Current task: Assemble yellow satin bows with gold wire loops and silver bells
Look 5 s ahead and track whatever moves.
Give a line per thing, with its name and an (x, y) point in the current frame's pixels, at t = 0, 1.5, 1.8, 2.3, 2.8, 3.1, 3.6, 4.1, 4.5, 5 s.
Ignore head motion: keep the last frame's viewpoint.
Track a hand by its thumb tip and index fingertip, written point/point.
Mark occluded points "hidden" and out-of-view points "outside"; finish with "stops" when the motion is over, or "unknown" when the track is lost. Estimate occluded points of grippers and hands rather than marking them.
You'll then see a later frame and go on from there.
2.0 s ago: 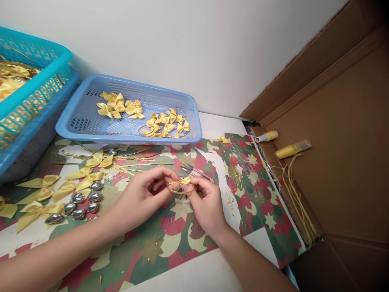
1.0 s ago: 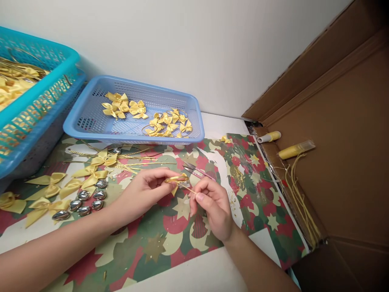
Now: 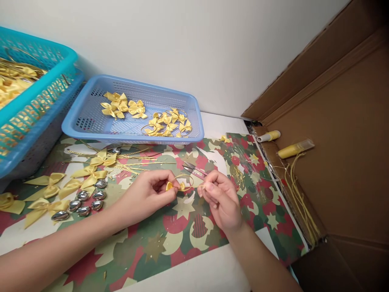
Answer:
pink thread snips: (197, 171) (219, 163) (204, 173) (201, 188) stops
left hand: (175, 191)/(174, 195) (188, 195)/(181, 193) (186, 193)/(182, 187) (185, 190)/(176, 185) (185, 191)/(176, 186) (185, 192)/(175, 186) (186, 191)/(176, 185) (185, 191)/(175, 184) (185, 189)/(173, 184) (184, 186)/(170, 183)
right hand: (205, 183)/(206, 192) (216, 168)/(221, 175) (213, 174)/(216, 187) (198, 189)/(211, 199) (199, 189)/(211, 199) (196, 189)/(207, 199) (197, 188)/(206, 198) stops

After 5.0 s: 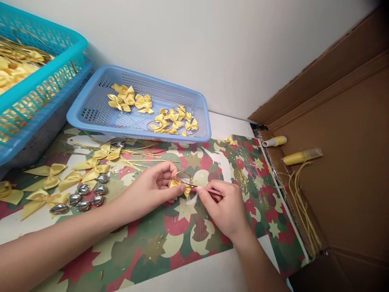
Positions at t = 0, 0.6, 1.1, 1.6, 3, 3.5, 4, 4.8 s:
yellow satin bow with gold loop: (181, 187) (180, 188) (181, 188) (181, 188) (184, 191) (187, 191) (189, 188) (189, 189)
pink thread snips: (205, 189) (205, 190) (205, 189) (220, 170) (207, 172) stops
left hand: (189, 187)/(173, 183) (189, 189)/(174, 182) (189, 190)/(174, 183) (189, 189)/(174, 184) (187, 196)/(182, 190) (182, 193)/(183, 190) (186, 189)/(183, 194) (190, 185)/(185, 184)
right hand: (198, 188)/(207, 204) (200, 190)/(209, 201) (199, 188)/(208, 201) (212, 177)/(221, 189) (209, 176)/(202, 171) (197, 191)/(194, 195) (198, 190)/(197, 197) (195, 191)/(198, 193)

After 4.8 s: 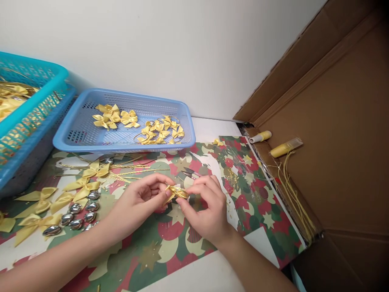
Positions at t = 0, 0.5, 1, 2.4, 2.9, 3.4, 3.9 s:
left hand: (177, 189)/(174, 189) (174, 191)/(173, 196) (171, 191)/(174, 190) (151, 201)/(162, 193) (161, 210)/(168, 200) (182, 204)/(185, 203) (184, 208)/(181, 215)
right hand: (183, 194)/(185, 196) (180, 196)/(181, 197) (178, 197)/(182, 200) (186, 186)/(188, 185) (197, 175)/(194, 182) (184, 198)/(184, 195) (231, 160)/(220, 161)

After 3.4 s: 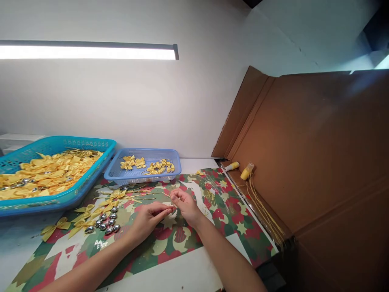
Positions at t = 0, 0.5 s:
left hand: (171, 209)/(174, 213) (173, 212)/(171, 223)
right hand: (171, 194)/(172, 202) (200, 177)/(197, 181)

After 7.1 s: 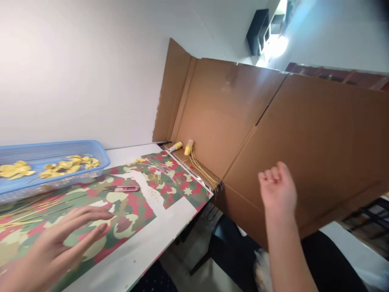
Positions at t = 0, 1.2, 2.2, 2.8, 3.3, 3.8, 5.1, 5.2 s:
long gold wire strand: hidden (113, 127) (80, 206) (18, 253) (32, 261) (30, 274) (39, 278) (12, 291)
left hand: (100, 233)/(108, 223) (80, 164)/(66, 179) outside unknown
right hand: (278, 162)/(280, 172) (140, 74)/(138, 87) (160, 141)/(160, 141) (144, 166)/(145, 166) (149, 172)/(149, 171) (150, 173)/(150, 172) (147, 167)/(150, 170) (139, 170)/(144, 173)

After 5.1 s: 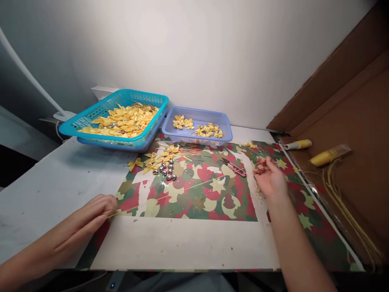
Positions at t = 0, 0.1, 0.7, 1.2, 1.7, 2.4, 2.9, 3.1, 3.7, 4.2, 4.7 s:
pink thread snips: (235, 168) (235, 168) (235, 168) (235, 168) (235, 168) (235, 168) (232, 164) (242, 160) (236, 182) (247, 171) (236, 180)
long gold wire strand: (185, 189) (179, 188) (153, 200) (177, 196) (192, 184) (191, 180) (187, 182) stops
right hand: (264, 154)/(267, 160) (257, 155)/(260, 160) (193, 179)/(197, 183) (216, 185)/(214, 180) (225, 183)/(233, 193) (235, 177)/(242, 190) (235, 169)/(236, 168) (247, 164)/(242, 162) (231, 185)/(241, 187) (239, 179)/(255, 179) (238, 178)/(237, 181)

